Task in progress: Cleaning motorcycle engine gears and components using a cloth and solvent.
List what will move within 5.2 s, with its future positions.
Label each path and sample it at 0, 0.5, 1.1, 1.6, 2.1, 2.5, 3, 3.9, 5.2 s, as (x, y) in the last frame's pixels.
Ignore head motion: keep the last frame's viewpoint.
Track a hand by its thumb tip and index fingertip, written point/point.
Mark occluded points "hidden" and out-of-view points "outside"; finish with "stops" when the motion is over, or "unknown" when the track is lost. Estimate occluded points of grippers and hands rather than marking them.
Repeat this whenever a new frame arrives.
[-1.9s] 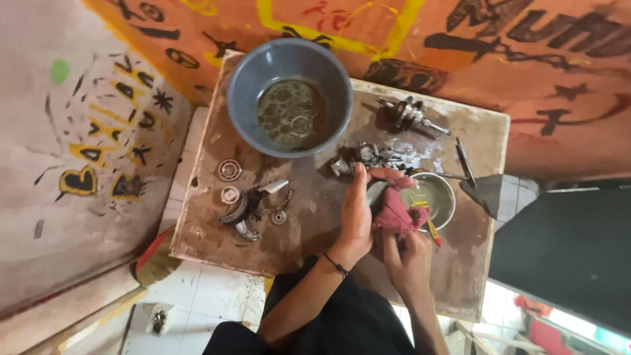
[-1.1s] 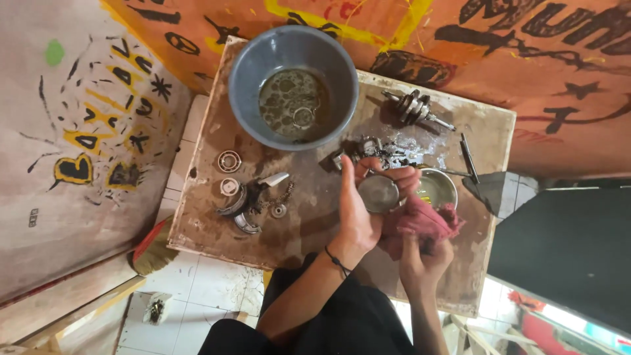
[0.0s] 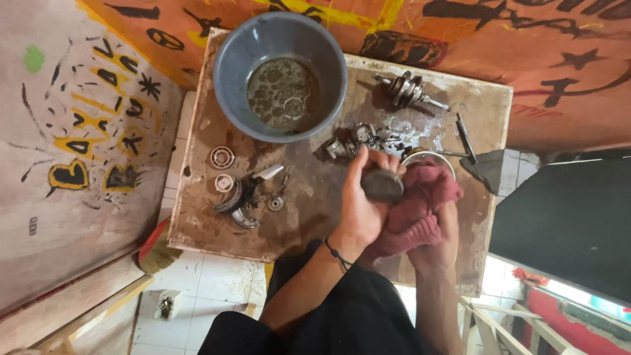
red knitted cloth: (418, 207) (431, 204) (412, 214) (433, 205) (434, 200) (439, 215) (448, 210) (404, 212) (418, 207)
round metal cap: (383, 185) (397, 181) (389, 183) (413, 178) (411, 179) (414, 190) (420, 193) (398, 178) (392, 168)
left hand: (360, 148)/(377, 169) (390, 153)/(409, 162) (377, 145)/(396, 165) (390, 160)/(412, 156) (414, 183)/(417, 164) (416, 187)/(422, 176) (432, 195)/(424, 177) (382, 155)/(409, 171) (398, 162)/(390, 153)
right hand: (446, 189)/(426, 174) (415, 209)/(422, 197) (395, 222)/(403, 208) (409, 213)/(417, 204) (407, 216)/(430, 202) (414, 221)/(434, 204) (413, 215)/(444, 187) (394, 224)/(388, 218) (426, 207)/(423, 191)

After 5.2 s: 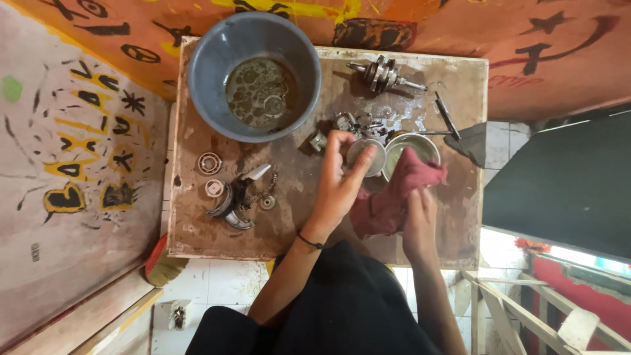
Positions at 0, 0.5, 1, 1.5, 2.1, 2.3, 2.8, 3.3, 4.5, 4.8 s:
red knitted cloth: (399, 192) (374, 177) (345, 195) (353, 206) (391, 228) (394, 231) (403, 239) (400, 239) (364, 184) (356, 181)
round metal cap: (366, 157) (347, 152) (322, 152) (278, 183) (258, 198) (251, 203) stops
yellow-brown gear with metal hub: (396, 134) (396, 134) (396, 134) (396, 134) (396, 134) (396, 134) (399, 121) (401, 106) hidden hidden
left hand: (369, 151)/(361, 143) (325, 121)/(358, 138) (306, 127)/(330, 136) (294, 178)/(288, 178) (275, 201)/(266, 176) (325, 173)/(324, 159) (402, 137)/(407, 133) (397, 120)/(401, 97) (348, 178)/(366, 171) (318, 155)/(345, 158)
right hand: (407, 191)/(403, 176) (368, 193)/(367, 193) (344, 212)/(343, 221) (359, 195)/(354, 201) (411, 205)/(403, 200) (425, 209)/(412, 210) (425, 223)/(415, 221) (427, 218)/(419, 214) (365, 177)/(368, 158) (378, 170)/(374, 163)

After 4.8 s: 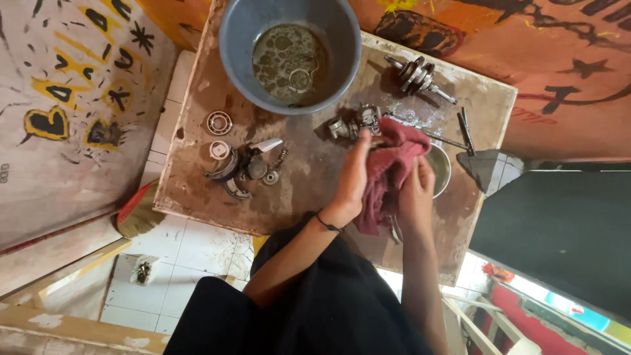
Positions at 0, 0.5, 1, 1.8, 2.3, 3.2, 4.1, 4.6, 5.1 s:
red knitted cloth: (390, 168) (415, 173) (406, 196) (413, 204) (393, 202) (414, 188) (432, 212) (427, 221) (435, 222)
yellow-brown gear with metal hub: hidden (350, 151) (381, 175) (378, 163) (382, 158) (389, 157) (391, 162) (384, 167) (399, 179)
left hand: (364, 134)/(388, 143) (329, 125)/(363, 136) (364, 148)/(395, 162) (366, 133)/(392, 148) (369, 125)/(395, 144) (378, 129)/(400, 142) (366, 124)/(401, 146) (361, 127)/(392, 148) (374, 135)/(413, 163)
right hand: (416, 162)/(412, 154) (426, 189)/(445, 171) (411, 203)/(419, 166) (444, 213)/(440, 190) (393, 216)/(389, 204) (410, 200)/(406, 190) (436, 212)/(433, 202) (433, 219)/(436, 202) (439, 224)/(447, 193)

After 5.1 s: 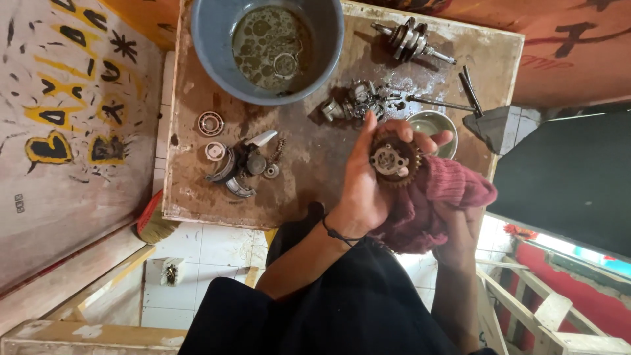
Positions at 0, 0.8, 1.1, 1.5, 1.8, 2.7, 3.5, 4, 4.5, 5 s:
red knitted cloth: (439, 200) (439, 194) (462, 201) (435, 196) (420, 153) (397, 159) (384, 181) (425, 177) (428, 185) (442, 170)
yellow-brown gear with metal hub: (393, 160) (395, 164) (376, 146) (383, 150) (394, 143) hidden (385, 135) (395, 131) (399, 117) (399, 155)
left hand: (361, 115)/(405, 142) (353, 121)/(406, 148) (352, 109)/(389, 126) (359, 107)/(393, 128) (376, 110)/(408, 127) (355, 103)/(416, 134) (354, 86)/(398, 118) (372, 98)/(413, 103) (375, 97)/(407, 88) (407, 132)/(429, 135)
right hand: (444, 202)/(449, 168) (444, 191)/(450, 162) (486, 191)/(482, 162) (452, 197)/(456, 164) (405, 165)/(409, 148) (386, 182)/(389, 172) (376, 200)/(378, 186) (429, 181)/(423, 165) (426, 187)/(423, 180) (468, 160)/(457, 141)

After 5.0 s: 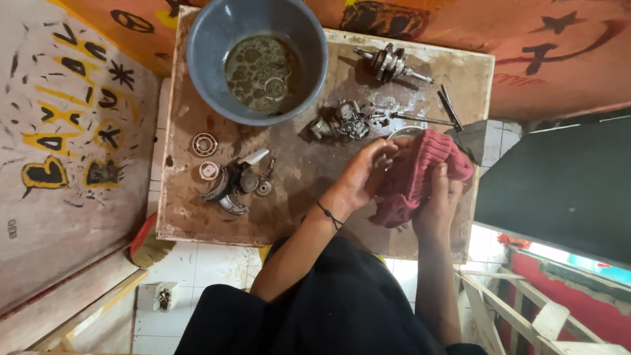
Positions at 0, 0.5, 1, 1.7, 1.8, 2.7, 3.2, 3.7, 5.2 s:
red knitted cloth: (422, 176) (430, 184) (421, 185) (413, 149) (406, 161) (382, 168) (401, 155) (412, 150) (387, 164)
yellow-brown gear with metal hub: (383, 164) (374, 156) (364, 148) (381, 144) (372, 144) (377, 143) (377, 146) (377, 149) (371, 141)
left hand: (389, 142)/(409, 144) (381, 170)/(401, 176) (333, 136)/(364, 115) (362, 141)/(379, 98) (351, 135)/(367, 99) (362, 128)/(399, 129) (364, 146)/(385, 142) (371, 125)/(403, 123) (357, 127)/(385, 130)
right hand: (445, 165)/(434, 149) (476, 172)/(453, 146) (445, 180)/(441, 160) (409, 157)/(405, 145) (419, 161)/(403, 146) (375, 181)/(382, 168) (394, 157)/(400, 147) (384, 170)/(414, 143) (370, 167)/(378, 155)

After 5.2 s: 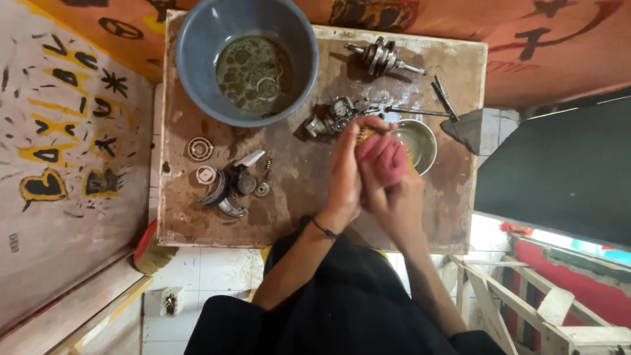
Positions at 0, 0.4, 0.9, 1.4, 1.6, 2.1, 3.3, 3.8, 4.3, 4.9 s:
red knitted cloth: (383, 162) (379, 168) (386, 161) (395, 172) (409, 154) (390, 168) (412, 177) (411, 183) (419, 186) (429, 181)
yellow-brown gear with metal hub: (366, 139) (361, 144) (362, 149) (370, 156) (371, 158) (367, 159) (376, 169) (378, 165) (382, 165) (370, 171)
left hand: (351, 126)/(379, 127) (347, 126)/(375, 119) (359, 132)/(383, 118) (365, 138)/(392, 116) (360, 136)/(393, 119) (362, 136)/(393, 125) (359, 168)/(383, 136) (370, 167)/(392, 133) (378, 171)/(395, 133) (323, 165)/(377, 129)
right hand: (366, 165)/(374, 153) (364, 177)/(372, 164) (371, 169)/(379, 160) (379, 179)/(385, 169) (392, 161)/(400, 150) (380, 183)/(383, 162) (407, 181)/(424, 147) (412, 187)/(427, 154) (409, 190)/(433, 152) (433, 179)/(454, 152)

